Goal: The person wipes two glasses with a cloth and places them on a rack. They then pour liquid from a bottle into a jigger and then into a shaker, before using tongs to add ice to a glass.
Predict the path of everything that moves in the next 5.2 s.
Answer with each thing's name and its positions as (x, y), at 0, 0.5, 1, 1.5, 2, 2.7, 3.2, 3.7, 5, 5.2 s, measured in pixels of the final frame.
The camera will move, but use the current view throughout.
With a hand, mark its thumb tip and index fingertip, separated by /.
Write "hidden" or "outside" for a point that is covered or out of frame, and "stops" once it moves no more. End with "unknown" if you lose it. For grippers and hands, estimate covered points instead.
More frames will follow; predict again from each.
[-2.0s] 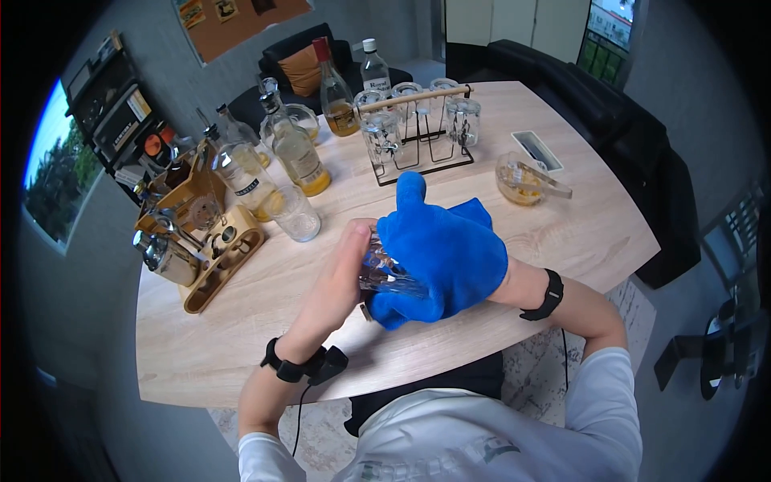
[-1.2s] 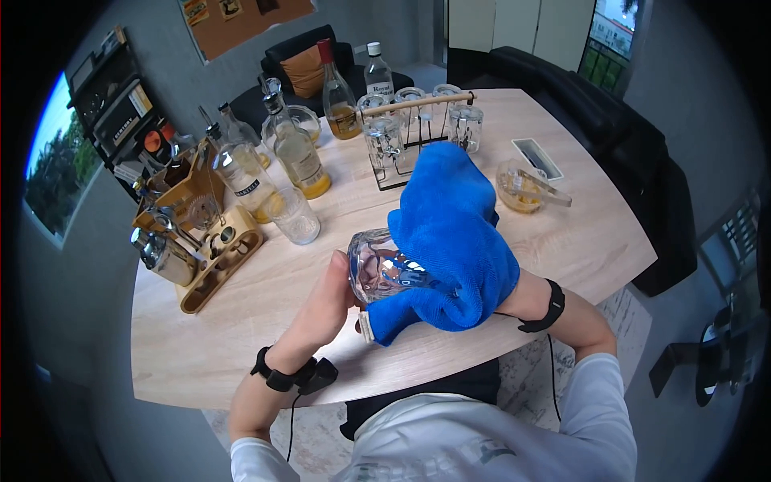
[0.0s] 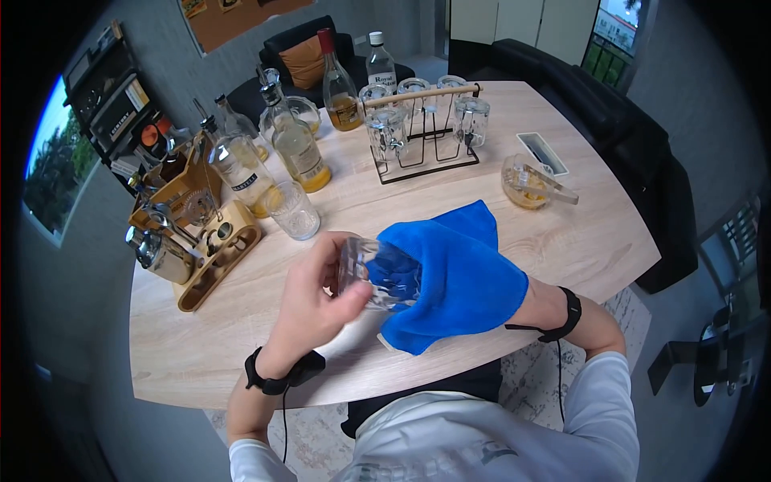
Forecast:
blue cleaning cloth: (458, 277) (448, 280) (457, 278) (461, 283) (463, 281) (463, 257) (477, 270) (479, 294) (484, 289) (485, 290)
clear faceted drinking glass: (381, 275) (379, 284) (382, 285) (381, 290) (382, 267) (396, 259) (369, 191) (420, 78) (432, 119) (432, 120)
left hand: (361, 271)/(357, 246) (393, 303)/(366, 255) (407, 309)/(377, 251) (376, 322)/(357, 246) (404, 317)/(354, 235) (423, 309)/(382, 236) (375, 226)/(318, 158) (442, 84)/(422, 45) (452, 122)/(426, 95) (451, 122)/(422, 98)
right hand: (399, 325)/(395, 256) (391, 323)/(385, 262) (401, 320)/(396, 265) (423, 325)/(397, 291) (414, 317)/(400, 251) (435, 274)/(430, 238) (486, 278)/(485, 243) (516, 355)/(486, 308) (537, 357)/(505, 329) (540, 353)/(507, 328)

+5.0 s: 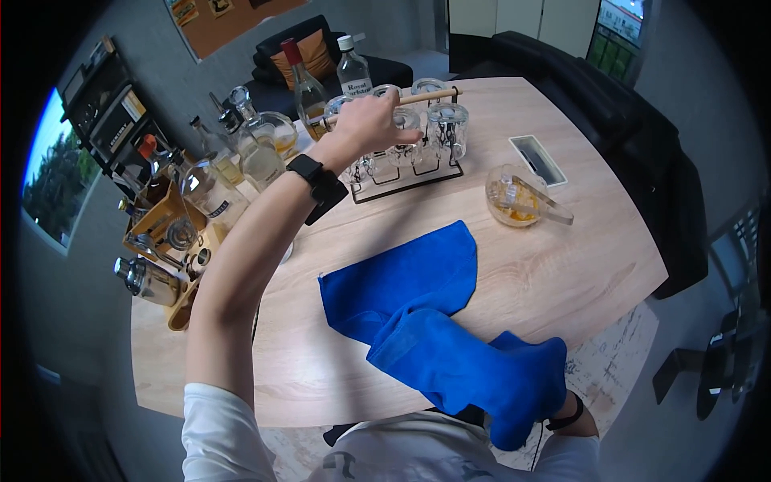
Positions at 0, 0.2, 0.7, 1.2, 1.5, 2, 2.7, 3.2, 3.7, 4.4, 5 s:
blue cleaning cloth: (440, 340) (441, 341) (441, 346) (445, 333) (446, 330) (448, 330) (447, 340) (403, 373) (398, 382) (397, 369) (413, 382)
clear faceted drinking glass: (447, 129) (447, 129) (447, 129) (447, 129) (454, 131) (454, 128) (400, 126) (321, 334) (337, 365) (336, 349) (348, 366)
left hand: (420, 136)/(392, 106) (418, 137)/(387, 110) (423, 139)/(388, 111) (467, 130)/(442, 95) (474, 132)/(444, 93) (468, 131)/(449, 98) (373, 105)/(371, 91) (306, 381)/(270, 294) (299, 426)/(301, 325) (311, 384)/(293, 313) (332, 420)/(308, 327)
right hand: (493, 417)/(458, 386) (496, 414)/(461, 385) (503, 404)/(466, 380) (476, 344)/(441, 336) (482, 327)/(451, 322) (453, 360)/(433, 332) (417, 367)/(390, 340) (351, 377)/(329, 359) (357, 413)/(350, 414) (362, 407)/(347, 379) (369, 410)/(365, 403)

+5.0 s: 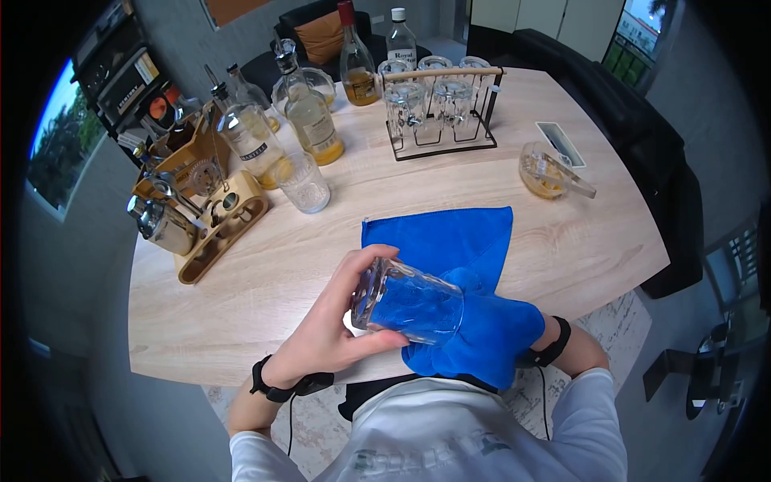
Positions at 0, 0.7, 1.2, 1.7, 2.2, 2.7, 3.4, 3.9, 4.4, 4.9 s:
clear faceted drinking glass: (408, 301) (411, 297) (395, 293) (418, 289) (410, 302) (408, 296) (409, 289) (400, 289) stops
left hand: (408, 351)/(385, 249) (369, 342)/(369, 238) (402, 313)/(382, 248) (383, 303)/(378, 230) (382, 331)/(393, 249) (394, 321)/(384, 254) (373, 326)/(368, 233) (370, 335)/(377, 226) (381, 335)/(371, 229) (374, 304)/(369, 249)
right hand: (432, 347)/(430, 339) (452, 345)/(435, 343) (438, 359)/(419, 354) (458, 339)/(453, 324) (449, 351)/(422, 326) (438, 334)/(424, 303) (438, 348)/(419, 323) (453, 368)/(439, 354) (437, 361)/(419, 337) (432, 347)/(420, 325)

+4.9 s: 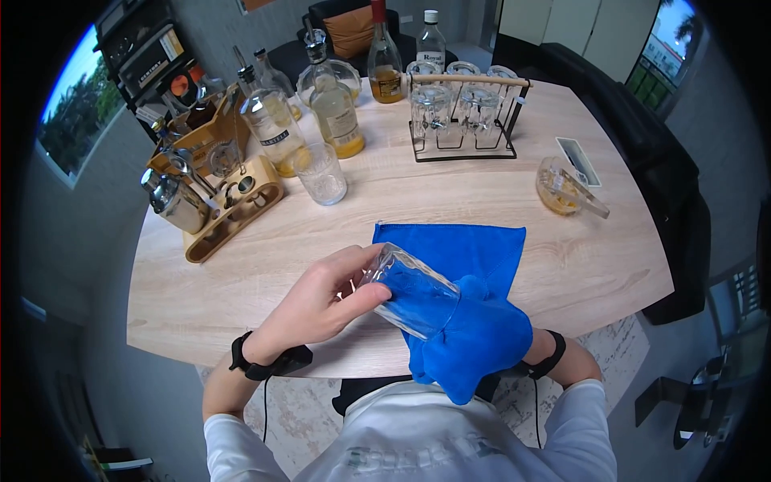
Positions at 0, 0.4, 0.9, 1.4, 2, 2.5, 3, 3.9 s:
left hand: (385, 300)/(384, 246) (379, 308)/(382, 219) (384, 328)/(390, 233) (380, 309)/(386, 244) (380, 320)/(389, 253) (387, 317)/(388, 257) (378, 308)/(383, 243) (383, 313)/(386, 247)
right hand: (435, 350)/(426, 327) (446, 336)/(449, 338) (450, 331)/(448, 340) (445, 338)/(429, 338) (440, 347)/(414, 324) (440, 347)/(431, 330) (455, 320)/(419, 311) (438, 315)/(412, 290)

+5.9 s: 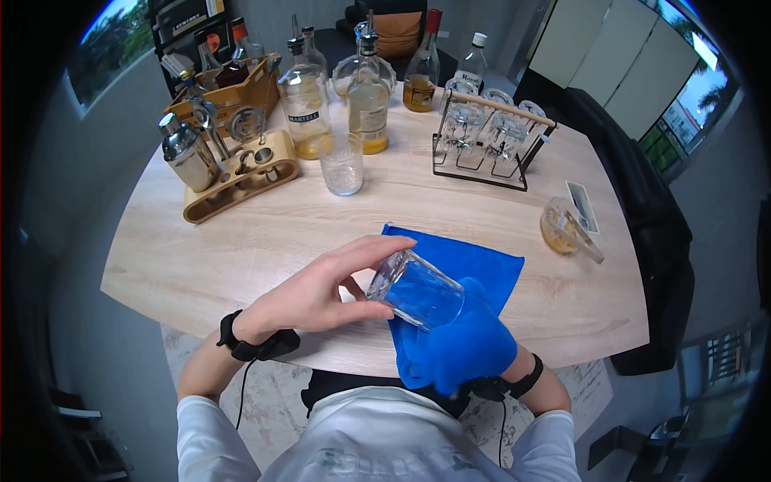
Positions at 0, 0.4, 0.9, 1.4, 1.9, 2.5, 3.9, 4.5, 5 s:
blue cleaning cloth: (467, 335) (472, 335) (482, 254) (487, 236) (482, 224) (490, 226) (484, 248) (488, 226) (478, 208)
clear faceted drinking glass: (417, 290) (428, 289) (444, 191) (448, 178) (436, 179) (453, 170) (441, 224) (437, 189) (422, 171)
left hand: (393, 319)/(410, 241) (397, 300)/(403, 249) (423, 248)/(449, 126) (431, 185)/(440, 132) (411, 154)/(414, 153) (455, 183)/(445, 132) (457, 220)/(463, 184) (452, 188)/(445, 161) (412, 143)/(416, 129)
right hand: (441, 313)/(415, 294) (441, 329)/(420, 295) (465, 239)/(454, 199) (453, 227)/(434, 195) (447, 228)/(433, 189) (452, 225)/(434, 183) (433, 257)/(414, 228) (437, 217)/(447, 179) (430, 210)/(438, 148)

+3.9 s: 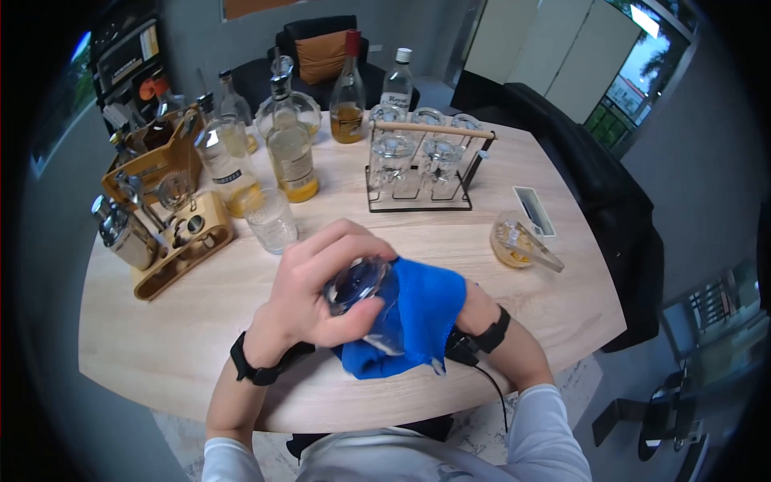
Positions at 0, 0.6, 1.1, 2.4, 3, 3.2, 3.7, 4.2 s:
blue cleaning cloth: (422, 311) (421, 288) (403, 280) (424, 310) (405, 291) (415, 297) (424, 298) (422, 290)
clear faceted drinking glass: (367, 301) (357, 261) (334, 250) (347, 290) (352, 252) (348, 275) (361, 254) (365, 261)
left hand: (379, 304)/(382, 256) (373, 258)/(361, 228) (318, 220)/(322, 199) (333, 262)/(345, 233) (362, 250)/(352, 222) (349, 277)/(356, 231) (346, 266)/(348, 209) (393, 268)/(367, 229)
right hand: (367, 332)/(343, 301) (363, 291)/(368, 245) (352, 290)/(346, 222) (382, 317)/(362, 294) (348, 286)/(356, 231) (364, 308)/(351, 260) (380, 319)/(360, 250) (368, 285)/(370, 244)

